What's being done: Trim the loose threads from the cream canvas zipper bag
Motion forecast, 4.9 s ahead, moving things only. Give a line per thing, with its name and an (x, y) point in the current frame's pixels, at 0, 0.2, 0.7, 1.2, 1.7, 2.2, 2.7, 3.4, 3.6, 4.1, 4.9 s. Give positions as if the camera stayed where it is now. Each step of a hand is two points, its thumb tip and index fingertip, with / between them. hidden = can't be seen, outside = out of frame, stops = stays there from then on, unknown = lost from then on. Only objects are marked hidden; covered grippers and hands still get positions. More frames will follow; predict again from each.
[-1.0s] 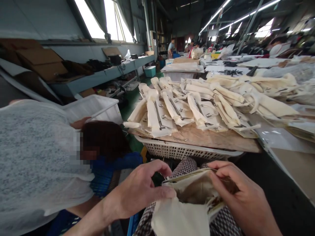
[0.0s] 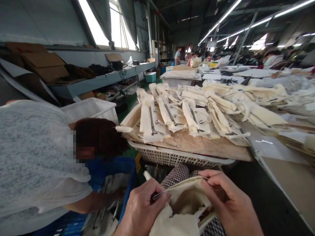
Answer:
cream canvas zipper bag: (183, 208) (184, 206) (187, 214) (188, 216) (192, 216) (196, 212) (195, 201) (188, 213) (187, 215) (191, 232) (186, 226)
left hand: (167, 191)/(163, 202) (168, 190)/(164, 204) (175, 200)/(178, 185) (189, 201)/(184, 203) (194, 184)/(192, 192) (190, 188)/(189, 199) (182, 173)/(184, 181) (195, 191)/(199, 193) (196, 198)/(197, 193) (196, 200)/(193, 197) (197, 200)/(192, 200)
right hand: (204, 185)/(207, 194) (205, 184)/(209, 195) (206, 184)/(210, 195) (208, 188)/(213, 199) (207, 190)/(209, 201) (205, 192)/(207, 201) unknown

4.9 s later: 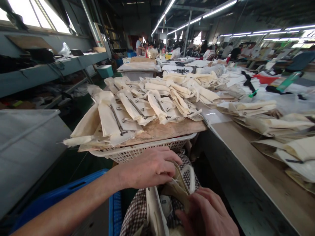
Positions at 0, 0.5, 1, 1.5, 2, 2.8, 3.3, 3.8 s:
cream canvas zipper bag: (170, 205) (170, 205) (166, 196) (165, 189) (165, 191) (164, 194) (163, 191) (163, 182)
left hand: (174, 178)/(170, 180) (174, 175)/(169, 179) (175, 167)/(172, 171) (171, 160)/(170, 164) (172, 161)/(169, 164) (172, 164)/(169, 167) (175, 167)/(169, 168) (159, 166)/(165, 158)
right hand: (182, 209)/(187, 202) (185, 192)/(185, 190) (182, 186)/(181, 187) (179, 179)/(177, 181) (179, 178)/(184, 176) (178, 184)/(172, 172) (175, 176)/(168, 169) (174, 176)/(168, 164)

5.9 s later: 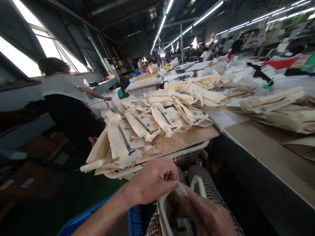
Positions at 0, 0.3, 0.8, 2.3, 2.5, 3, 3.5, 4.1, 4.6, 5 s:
cream canvas zipper bag: (177, 212) (176, 215) (171, 229) (180, 210) (179, 209) (178, 211) (182, 215) (186, 216) (181, 214) (181, 214)
left hand: (174, 184)/(172, 186) (174, 186)/(172, 189) (170, 194)/(167, 198) (177, 190)/(179, 189) (177, 190)/(178, 188) (169, 199)/(169, 189) (182, 197)/(182, 196) (182, 189)/(184, 199) (171, 191)/(176, 191) (168, 185)/(174, 188)
right hand: (192, 204)/(178, 186) (191, 208)/(177, 187) (176, 208)/(170, 193) (182, 187)/(174, 181) (181, 187)/(174, 181) (180, 186)/(177, 188) (195, 193)/(190, 186) (195, 191)/(191, 187) (187, 188)/(181, 181) (186, 183)/(180, 180)

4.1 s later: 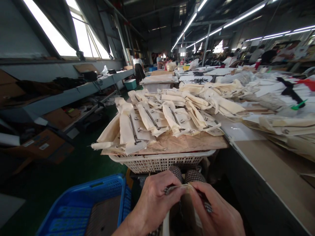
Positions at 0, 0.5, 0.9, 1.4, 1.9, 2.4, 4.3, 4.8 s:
cream canvas zipper bag: (182, 213) (177, 210) (177, 210) (180, 205) (183, 204) (187, 206) (181, 186) (181, 181)
left hand: (183, 188)/(184, 197) (171, 186)/(176, 188) (170, 180)/(174, 185) unknown
right hand: (196, 194)/(191, 188) (188, 188)/(182, 180) (187, 184)/(180, 179) (187, 181)/(180, 172) (187, 183)/(181, 173) (194, 195)/(188, 178) unknown

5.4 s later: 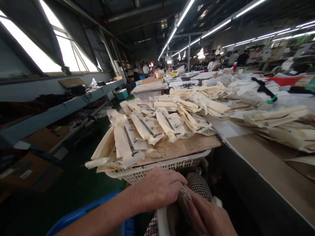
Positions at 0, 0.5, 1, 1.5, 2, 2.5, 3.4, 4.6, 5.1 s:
cream canvas zipper bag: (176, 215) (178, 218) (179, 221) (182, 220) (183, 215) (184, 217) (185, 211) (183, 209) (181, 206)
left hand: (179, 188)/(184, 190) (181, 189)/(185, 194) (180, 195)/(177, 201) (178, 194)/(180, 193) (183, 187)/(183, 189) (184, 206)/(182, 206) (185, 184)/(182, 184) (187, 185)/(183, 180) (183, 186)/(185, 183)
right hand: (192, 201)/(179, 188) (193, 200)/(182, 189) (192, 198)/(183, 191) (193, 198)/(184, 183) (194, 197)/(184, 183) (196, 200)/(186, 183) (194, 198)/(186, 182) (190, 194)/(180, 187) (192, 195)/(184, 183)

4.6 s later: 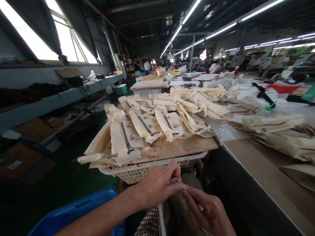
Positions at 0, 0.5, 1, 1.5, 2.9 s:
cream canvas zipper bag: (177, 212) (176, 209) (174, 209) (173, 211) (182, 217)
left hand: (183, 187)/(179, 181) (179, 188)/(181, 185) (176, 185)/(180, 186) (176, 186)/(179, 190) (170, 194)/(169, 185)
right hand: (185, 197)/(176, 189) (188, 197)/(181, 185) (184, 195)/(177, 185) (185, 198)/(178, 189) (180, 180)/(174, 178)

